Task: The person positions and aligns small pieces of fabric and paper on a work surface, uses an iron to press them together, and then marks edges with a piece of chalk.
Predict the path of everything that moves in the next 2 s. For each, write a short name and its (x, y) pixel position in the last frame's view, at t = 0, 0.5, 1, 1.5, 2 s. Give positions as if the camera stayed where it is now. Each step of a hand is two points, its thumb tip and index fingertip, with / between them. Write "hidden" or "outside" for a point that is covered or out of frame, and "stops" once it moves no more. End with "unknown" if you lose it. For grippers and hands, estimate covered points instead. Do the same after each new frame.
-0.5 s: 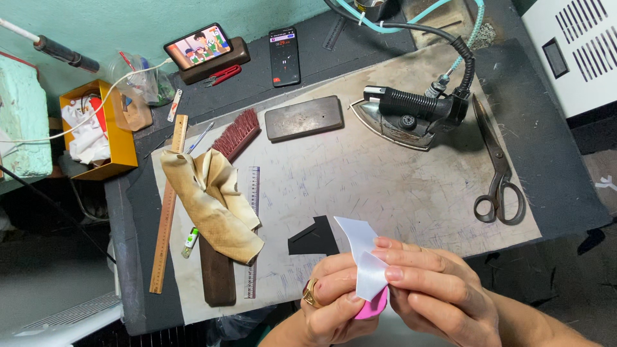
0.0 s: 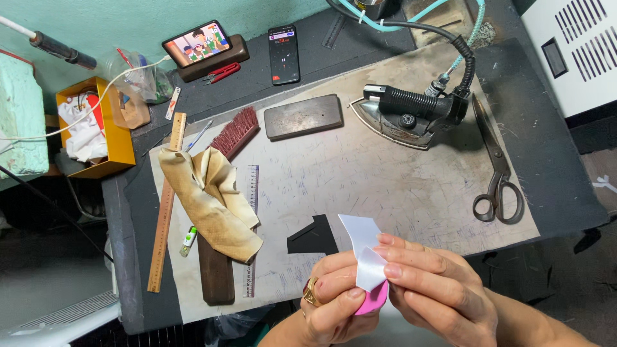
white fabric piece: (365, 252) (363, 238) (385, 231) (380, 255) (377, 268)
pink tailor's chalk: (372, 300) (356, 256) (332, 235) (348, 279) (354, 289)
left hand: (376, 295)/(357, 295) (364, 259)/(357, 254) (328, 244)/(331, 234) (351, 285)/(335, 277) (369, 282)/(342, 292)
right hand: (384, 289)/(406, 290) (387, 240)/(395, 235) (396, 244)/(409, 237) (392, 279)/(386, 257) (394, 311)/(384, 285)

